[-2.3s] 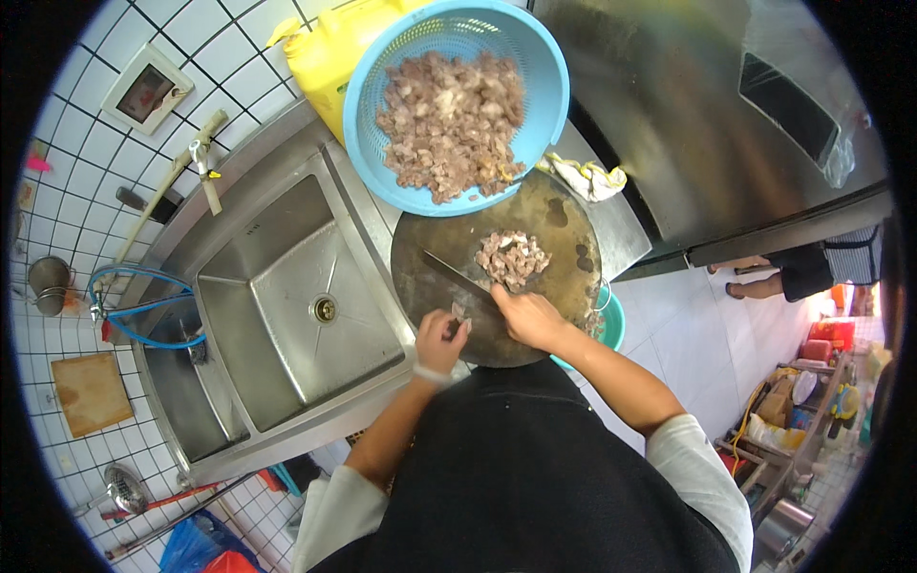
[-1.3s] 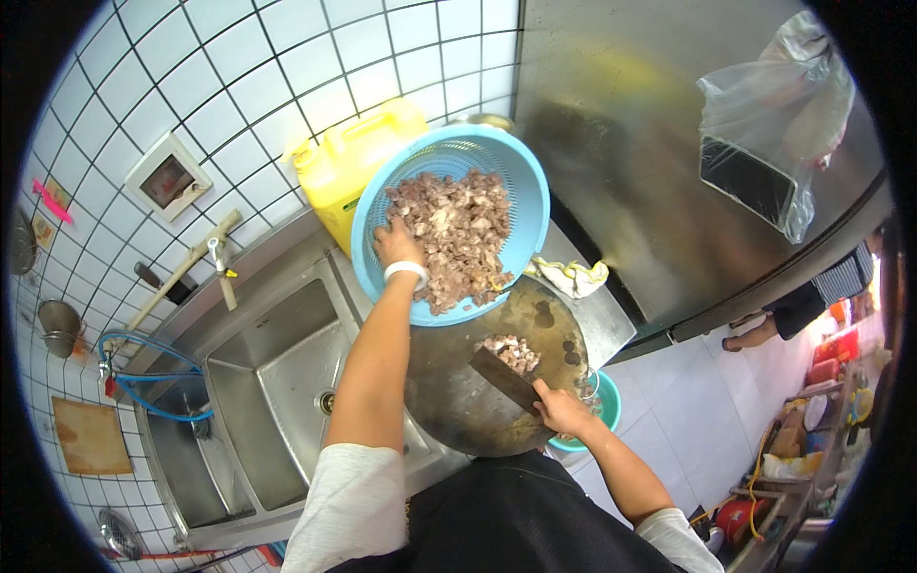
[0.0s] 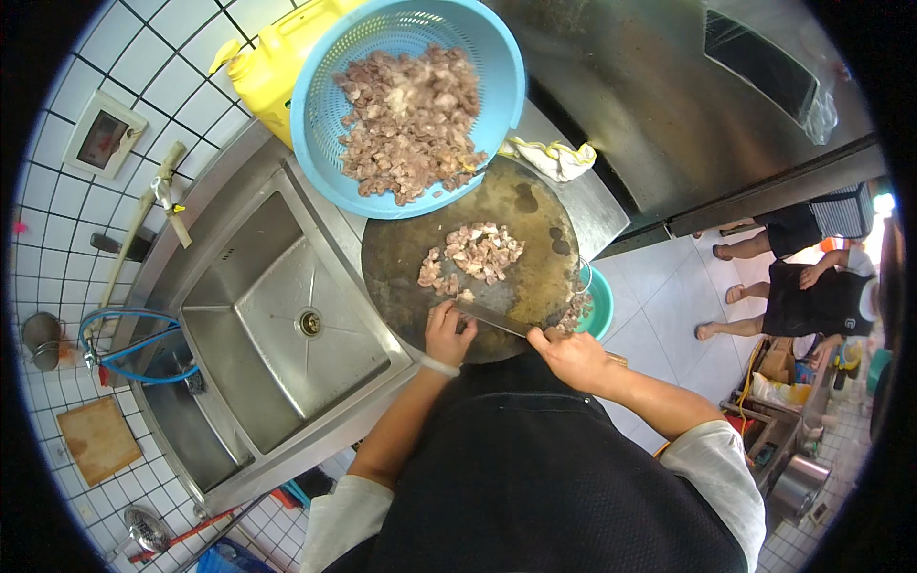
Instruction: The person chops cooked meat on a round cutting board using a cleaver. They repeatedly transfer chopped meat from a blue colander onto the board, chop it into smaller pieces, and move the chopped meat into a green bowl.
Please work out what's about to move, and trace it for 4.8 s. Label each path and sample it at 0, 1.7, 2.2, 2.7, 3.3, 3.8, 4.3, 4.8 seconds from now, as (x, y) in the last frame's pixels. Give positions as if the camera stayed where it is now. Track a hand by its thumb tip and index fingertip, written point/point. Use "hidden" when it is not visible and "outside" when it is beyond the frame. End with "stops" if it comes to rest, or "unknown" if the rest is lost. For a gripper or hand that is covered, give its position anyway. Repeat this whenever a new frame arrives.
steel cleaver with wooden handle: (497, 321) (451, 295) (467, 293) (443, 287) (498, 298) (435, 280) (432, 281) (423, 283)
handful of cooked meat chunks: (436, 274) (436, 274) (436, 274) (436, 274) (443, 298) (442, 304) (439, 320) hidden
left hand: (470, 321)/(464, 311) (459, 332)/(461, 325) (460, 327)/(461, 316) (465, 323)/(466, 317) (447, 309)/(447, 299) (453, 316)/(451, 306) (452, 317)/(448, 306) (444, 320)/(439, 311)
right hand: (550, 349)/(542, 338) (501, 324)/(492, 311) (517, 327)/(507, 306) (488, 317)/(486, 301) (531, 326)/(535, 312) (484, 318)/(478, 302) (482, 312)/(476, 296) (468, 309)/(464, 293)

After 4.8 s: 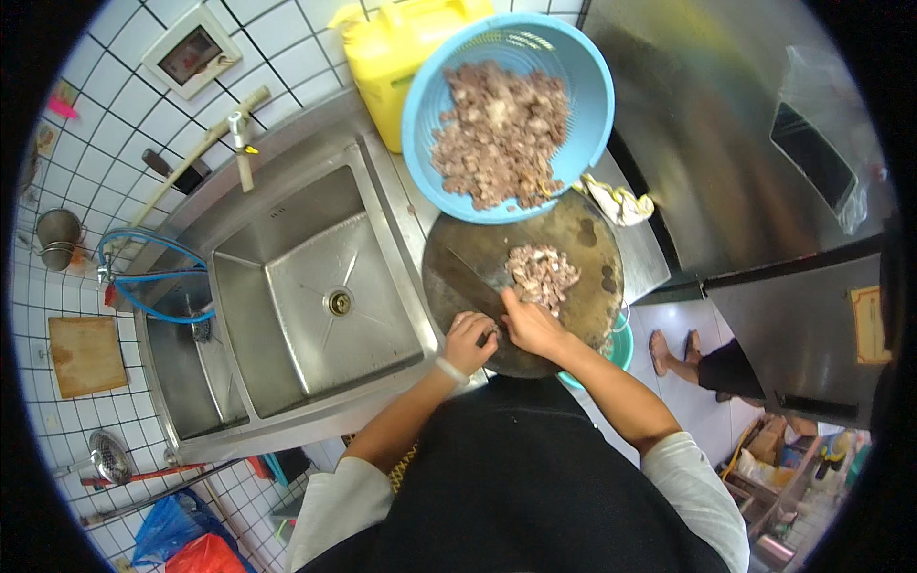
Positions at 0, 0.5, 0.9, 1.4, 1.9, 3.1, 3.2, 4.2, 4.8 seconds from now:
steel cleaver with wooden handle: (477, 288) (522, 318) (545, 311) (550, 313) (524, 327) (494, 288) (513, 312) (509, 328) (470, 298)
left hand: (486, 329)/(484, 319) (407, 219)/(410, 211) (485, 257)/(489, 245) (472, 253)/(472, 245) (488, 327)/(488, 317) (491, 324)/(493, 316) (491, 323)/(492, 316) (488, 329)/(489, 325) (486, 334)/(486, 327)
right hand: (513, 323)/(514, 306) (552, 351)/(556, 337) (564, 349)/(574, 336) (567, 348)/(577, 336) (558, 364)/(557, 349) (533, 331)/(531, 316) (546, 349)/(543, 333) (545, 361)/(542, 348) (512, 340)/(510, 325)

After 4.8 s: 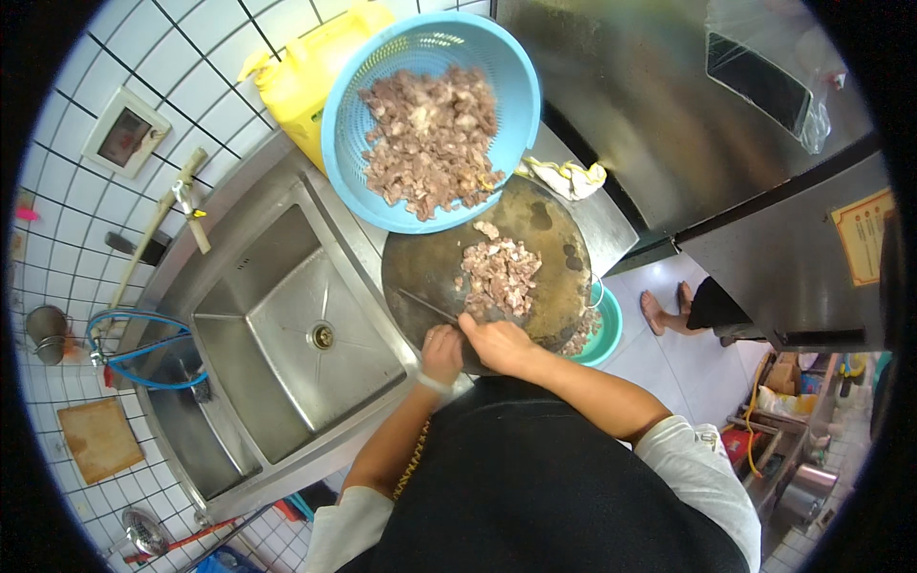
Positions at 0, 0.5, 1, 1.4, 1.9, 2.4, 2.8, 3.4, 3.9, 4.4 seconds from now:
steel cleaver with wooden handle: (434, 308) (483, 310) (501, 299) (478, 306) (579, 254) (498, 329) (470, 313) (449, 296) (564, 298) (518, 320)
small pale piece of meat: (486, 229) (486, 229) (486, 229) (486, 229) (486, 229) (440, 265) (454, 317) hidden hidden hidden
left hand: (460, 338)/(459, 331) (423, 214)/(419, 207) (464, 327)/(461, 313) (460, 328)/(459, 321) (481, 262)/(479, 237) (439, 274)/(435, 266) (457, 326)/(458, 320) (461, 334)/(456, 319) (531, 319)/(528, 271) (529, 308)/(523, 287)
right hand: (485, 339)/(480, 326) (529, 336)/(520, 319) (541, 328)/(537, 312) (519, 345)/(511, 334) (595, 293)/(601, 279) (538, 353)/(537, 341) (513, 345)/(507, 334) (492, 322)/(490, 304) (566, 310)/(575, 290) (518, 336)/(529, 323)

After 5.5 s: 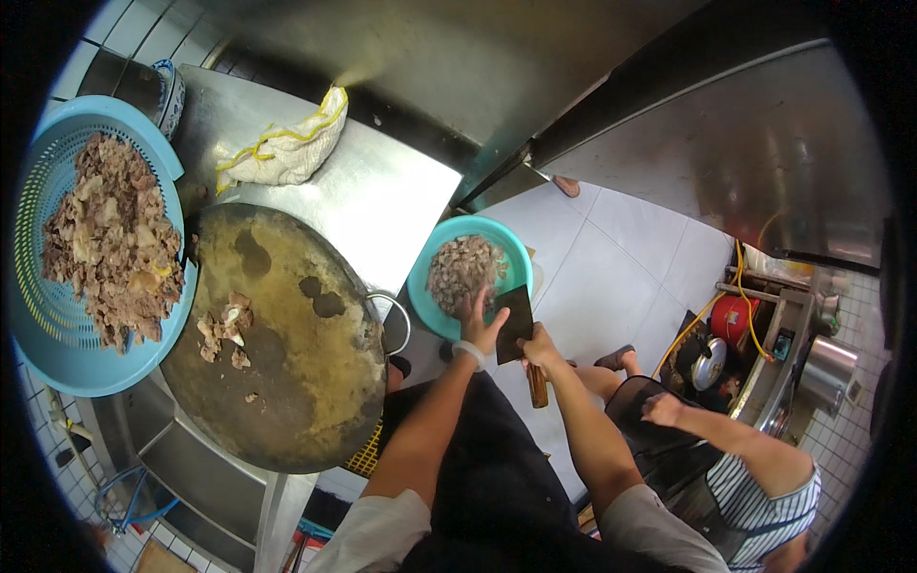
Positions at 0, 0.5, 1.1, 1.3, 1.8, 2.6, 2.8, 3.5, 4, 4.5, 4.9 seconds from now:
steel cleaver with wooden handle: (517, 329) (508, 343) (349, 285) (305, 334) (446, 314) (539, 289) (512, 295) (323, 331) (309, 381) (313, 417) (280, 386)
leftover bits of chopped meat: (225, 331) (225, 331) (241, 340) (248, 358) (429, 360) hidden hidden hidden hidden hidden hidden
handful of cooked meat chunks: hidden hidden hidden hidden hidden (167, 251) (191, 221) (264, 367) (267, 399) (265, 412) (242, 399)
left hand: (507, 313)/(483, 288) (293, 411)/(269, 392) (313, 347)/(279, 310) (278, 349)/(240, 328) (459, 351)/(443, 339) (206, 256)/(196, 229) (225, 235)/(220, 210) (283, 393)/(256, 383) (289, 406)/(281, 408) (304, 410)/(293, 406) (298, 411)/(296, 415)
right hand: (517, 341)/(525, 336) (520, 379)/(520, 350) (353, 328)/(355, 287) (320, 374)/(324, 335) (472, 392)/(484, 361) (560, 336)/(566, 319) (534, 348)/(546, 333) (373, 369)/(357, 352) (375, 409)/(349, 393) (381, 439)/(357, 432) (348, 404)/(313, 395)

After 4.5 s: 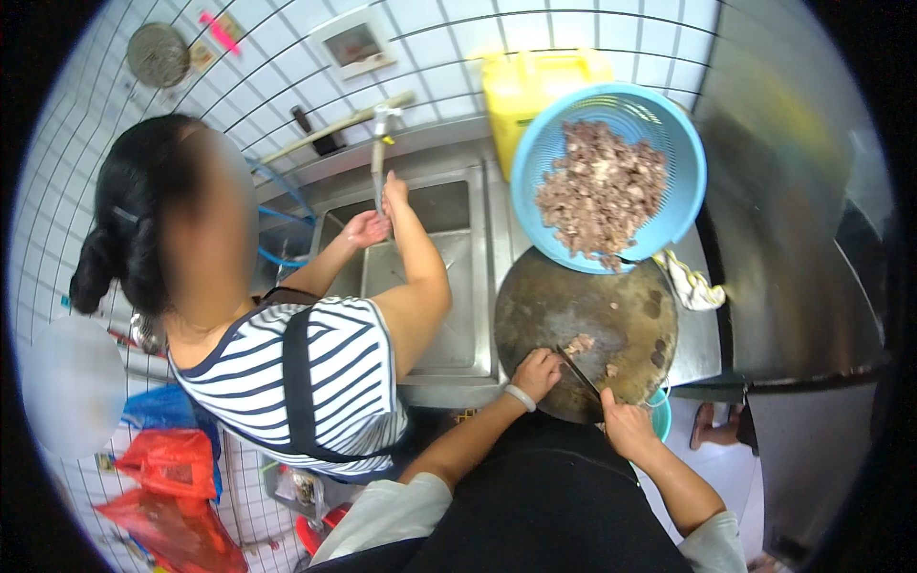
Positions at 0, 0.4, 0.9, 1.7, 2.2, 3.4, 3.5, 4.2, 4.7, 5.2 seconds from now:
steel cleaver with wooden handle: (580, 377) (579, 347) (571, 334) (599, 334) (589, 373) (625, 337) (626, 337) (617, 370) (585, 347) (582, 349)
handful of cooked meat chunks: (575, 347) (589, 330) (589, 330) (589, 330) (589, 330) hidden hidden hidden hidden hidden
left hand: (558, 369)/(560, 361) (553, 365)/(551, 365) (561, 355)/(562, 352) (544, 226)/(551, 216) (612, 179)/(630, 166) (553, 336)/(568, 298) (553, 334)/(568, 302) (569, 352)/(578, 348) (576, 370)/(580, 365) (570, 373)/(576, 369)
right hand: (613, 418)/(612, 403) (609, 391)/(607, 370) (594, 365)/(596, 346) (583, 368)/(578, 351) (563, 363)/(562, 349) (635, 371)/(644, 358) (635, 371)/(644, 358) (630, 404)/(638, 392) (610, 398)/(610, 385) (607, 393)/(608, 375)

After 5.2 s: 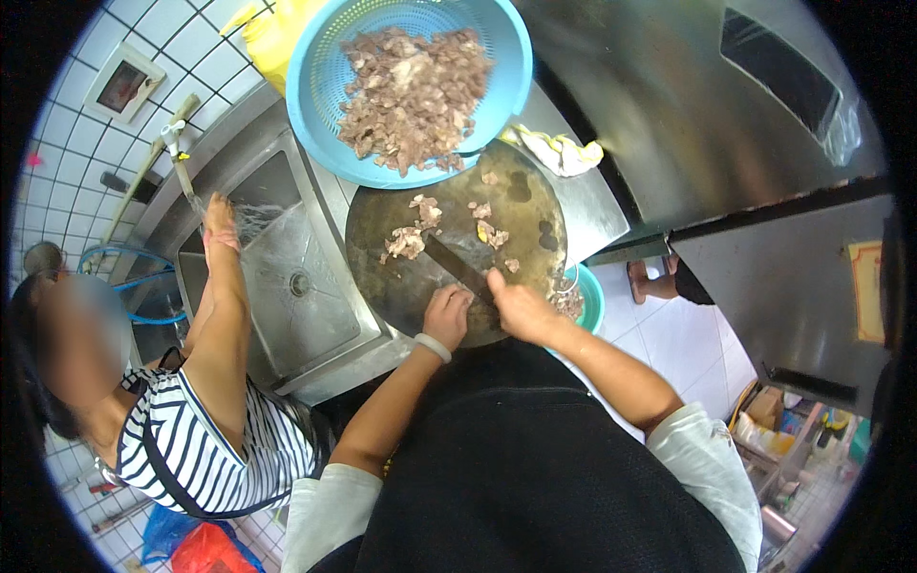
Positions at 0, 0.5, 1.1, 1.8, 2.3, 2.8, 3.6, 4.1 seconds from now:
steel cleaver with wooden handle: (461, 272) (453, 278) (490, 295) (473, 295) (465, 285) (447, 275) (499, 291) (465, 286)
handful of cooked meat chunks: (405, 242) (405, 242) (405, 242) (405, 242) (405, 242) (405, 242) (442, 285) (445, 291)
left hand: (462, 301)/(466, 295) (457, 312)/(459, 306) (433, 229)/(434, 212) (464, 305)/(461, 298) (459, 302)/(459, 298) (457, 305)/(459, 300) (451, 302)/(445, 282) (452, 296)/(448, 284)
right hand: (511, 307)/(503, 289) (504, 313)/(495, 292) (540, 325)/(530, 306) (524, 327)/(518, 316) (520, 325)/(512, 313) (507, 320)/(498, 305) (536, 322)/(535, 305) (505, 319)/(500, 307)

